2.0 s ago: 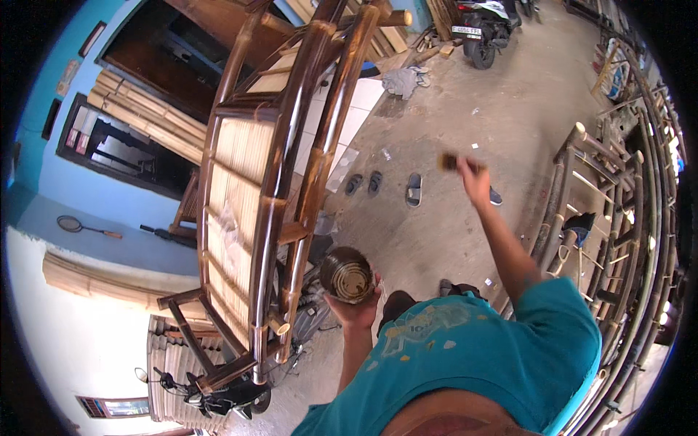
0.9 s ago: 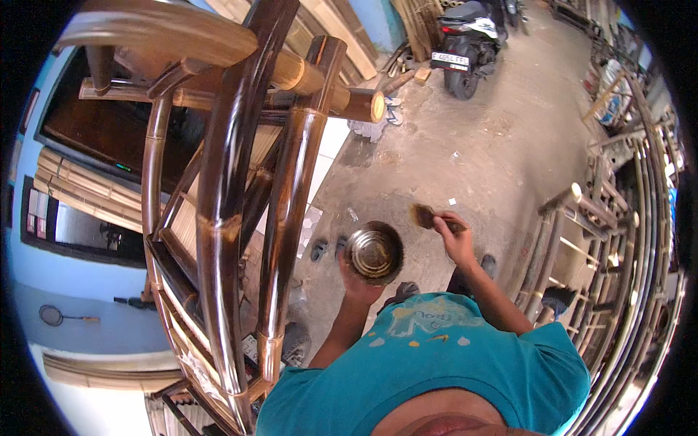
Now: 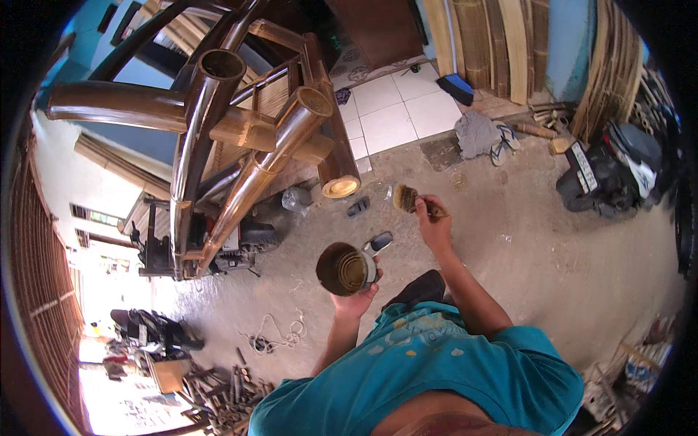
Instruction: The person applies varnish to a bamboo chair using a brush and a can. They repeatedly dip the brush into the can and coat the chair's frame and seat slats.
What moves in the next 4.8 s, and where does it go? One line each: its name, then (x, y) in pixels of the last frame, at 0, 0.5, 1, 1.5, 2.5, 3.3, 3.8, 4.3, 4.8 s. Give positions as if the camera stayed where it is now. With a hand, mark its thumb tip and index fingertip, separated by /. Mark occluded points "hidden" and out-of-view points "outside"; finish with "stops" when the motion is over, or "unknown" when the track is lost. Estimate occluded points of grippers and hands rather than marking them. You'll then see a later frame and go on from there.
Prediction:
wooden-handled paintbrush: (418, 203) (421, 121) (262, 57) (253, 84) (278, 55) (185, 49) (128, 91) stops
green metal varnish can: (346, 269) (421, 201) (431, 210) (442, 230) (422, 228) (419, 254) (410, 253) (414, 245) (409, 258)
left hand: (331, 269)/(359, 254) (432, 205)/(423, 187) (417, 231)/(420, 199) (432, 255)/(427, 220) (408, 253)/(407, 220) (409, 280)/(405, 245) (398, 281)/(396, 245) (404, 275)/(402, 239) (399, 289)/(394, 254)
right hand: (418, 201)/(418, 201) (434, 114)/(432, 114) (256, 59)/(265, 64) (233, 74)/(241, 85) (254, 47)/(265, 52) (167, 48)/(186, 41) (105, 92)/(116, 90) (69, 58)/(82, 46) unknown

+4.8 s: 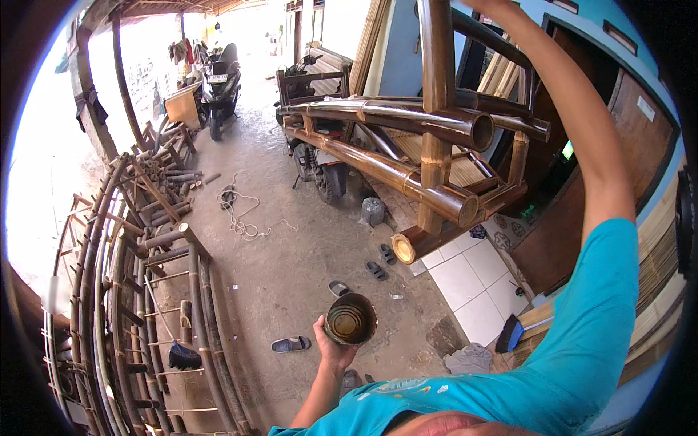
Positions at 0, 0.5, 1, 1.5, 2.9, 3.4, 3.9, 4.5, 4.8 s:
wooden-handled paintbrush: (454, 62) (455, 65) (409, 69) (415, 111) (361, 326) (295, 279) (266, 246) (287, 181) (312, 168)
green metal varnish can: (350, 320) (352, 324) (357, 329) (335, 335) (338, 330) (287, 304) (263, 278) (248, 191) (271, 166)
left hand: (321, 317)/(351, 307) (321, 321)/(352, 311) (325, 325)/(355, 315) (305, 335)/(335, 322) (307, 327)/(327, 314) (255, 300)/(281, 294) (237, 274)/(260, 271) (238, 188)/(257, 188) (262, 161)/(281, 168)
right hand: outside (440, 60)/(453, 64) (401, 81)/(407, 71) (417, 111)/(413, 107) (355, 333)/(352, 325) (296, 277)/(296, 278) (266, 241)/(269, 245) (307, 175)/(303, 176) (324, 171)/(324, 167)

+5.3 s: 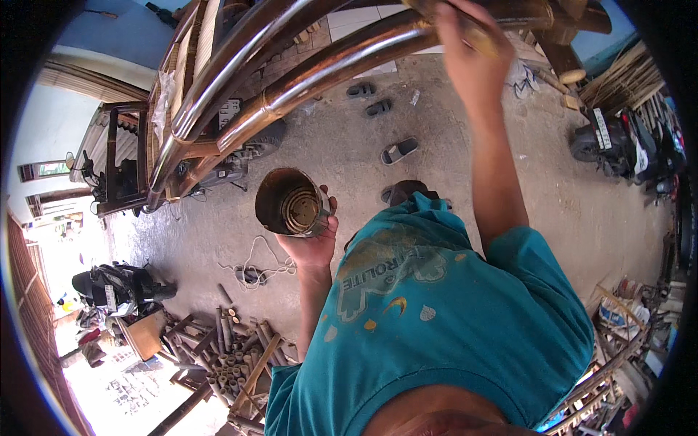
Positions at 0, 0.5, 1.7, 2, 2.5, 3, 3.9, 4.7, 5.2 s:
wooden-handled paintbrush: (458, 22) (335, 50) (452, 40) (280, 135) (320, 74) (228, 131) (240, 151) (242, 147) (209, 187)
green metal varnish can: (292, 204) (292, 209) (307, 225) (289, 242) (269, 287) (266, 307) (264, 310) (236, 306) (185, 273)
left hand: (276, 213)/(303, 186) (271, 218)/(305, 195) (274, 230)/(291, 200) (268, 254)/(287, 224) (258, 304)/(264, 274) (260, 321)/(259, 294) (258, 326)/(257, 299) (232, 321)/(231, 297) (179, 279)/(183, 260)
right hand: (444, 9)/outside (327, 50)/(324, 36) (434, 47)/(442, 39) (275, 146)/(275, 136) (311, 73)/(315, 68) (220, 125)/(227, 127) (232, 145)/(239, 139) (241, 153)/(240, 147) (214, 198)/(210, 193)

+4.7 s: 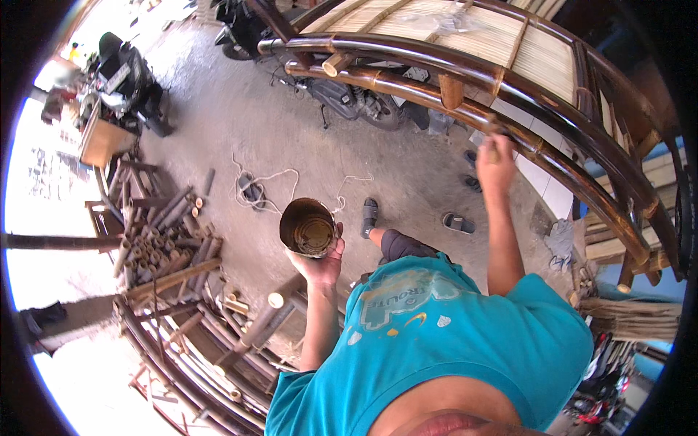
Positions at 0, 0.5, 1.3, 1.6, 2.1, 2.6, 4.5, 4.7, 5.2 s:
wooden-handled paintbrush: (492, 138) (401, 112) (434, 124) (425, 117) (524, 186) (482, 130) (618, 304) (609, 312) (617, 291)
green metal varnish can: (309, 228) (284, 140) (299, 62) (293, 56) (302, 55) (379, 70) (570, 275) (571, 288) (587, 284)
left hand: (286, 238)/(312, 214) (270, 138)/(295, 127) (296, 53)/(322, 55) (290, 45)/(316, 49) (303, 47)/(328, 54) (377, 57)/(405, 77) (563, 289)/(569, 275) (566, 299)/(570, 289) (592, 266)/(593, 275)
right hand: (486, 140)/(490, 136) (395, 123)/(398, 117) (425, 128)/(430, 123) (417, 120)/(424, 119) (520, 189)/(524, 185) (477, 139)/(481, 134) (613, 318)/(614, 316) (605, 318)/(607, 317) (618, 300)/(617, 296)

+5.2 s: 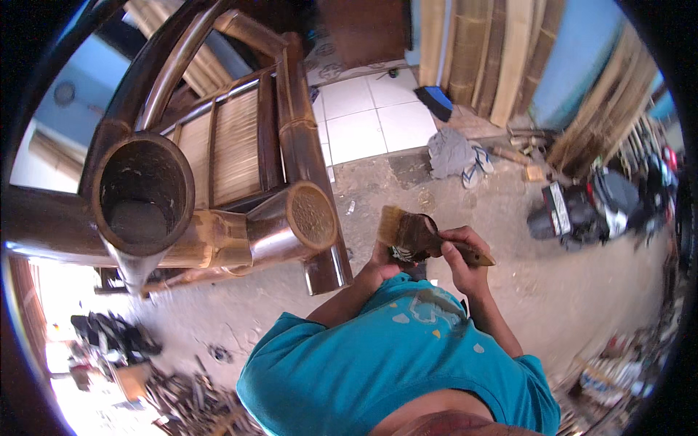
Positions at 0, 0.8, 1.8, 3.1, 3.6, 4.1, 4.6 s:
wooden-handled paintbrush: (425, 237) (365, 127) (319, 39) (242, 43) (197, 75) (160, 119) (137, 122)
green metal varnish can: (410, 246) (382, 195) (329, 128) (273, 73) (230, 98) (199, 124) (169, 138)
left hand: (391, 222)/(414, 223) (355, 199)/(377, 183) (322, 128)/(329, 126) (267, 78)/(268, 74) (224, 108)/(222, 101) (198, 127)/(196, 128) (165, 147)/(166, 149)
right hand: (443, 245)/(441, 237) (379, 120)/(367, 120) (326, 22)/(320, 28) (245, 33)/(243, 37) (196, 65)/(196, 73) (156, 117)/(157, 124) (136, 121)/(136, 125)

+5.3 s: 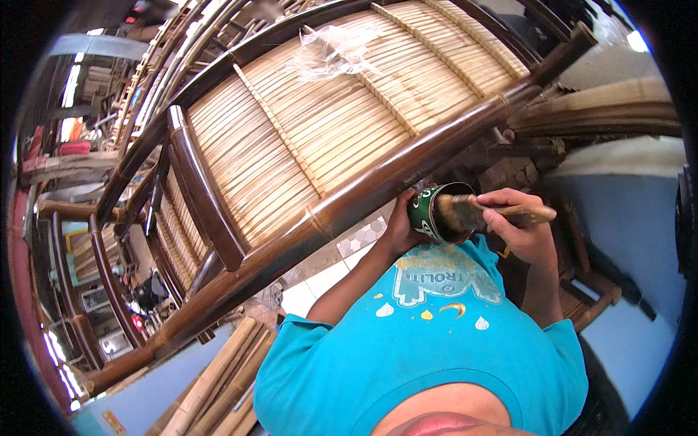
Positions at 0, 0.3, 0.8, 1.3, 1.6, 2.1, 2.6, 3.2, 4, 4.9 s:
wooden-handled paintbrush: (485, 213) (501, 157) (513, 125) (515, 82) (513, 74) (388, 30) (359, 62) (390, 76) (396, 89) (311, 29)
green metal varnish can: (442, 214) (454, 198) (464, 218) (453, 135) (354, 56) (263, 102) (261, 232) (272, 181) (285, 213) (344, 380)
clear plastic bag: (333, 52) (333, 52) (333, 52) (333, 52) (333, 52) (305, 60) (287, 145) (303, 116) (303, 131) (326, 319)
left hand: (414, 189)/(439, 188) (428, 176)/(455, 177) (443, 186)/(465, 182) (428, 109)/(433, 95) (339, 65)/(367, 49) (271, 109)/(274, 85) (269, 231)/(272, 194) (282, 185)/(287, 155) (294, 215)/(292, 179) (352, 393)/(333, 362)
right hand: (487, 215)/(481, 204) (501, 161)/(491, 155) (514, 113)/(506, 119) (524, 69)/(512, 68) (526, 65)/(513, 62) (387, 21)/(381, 25) (350, 51)/(351, 55) (390, 73)/(391, 81) (388, 84)/(391, 91) (306, 16)/(299, 23)

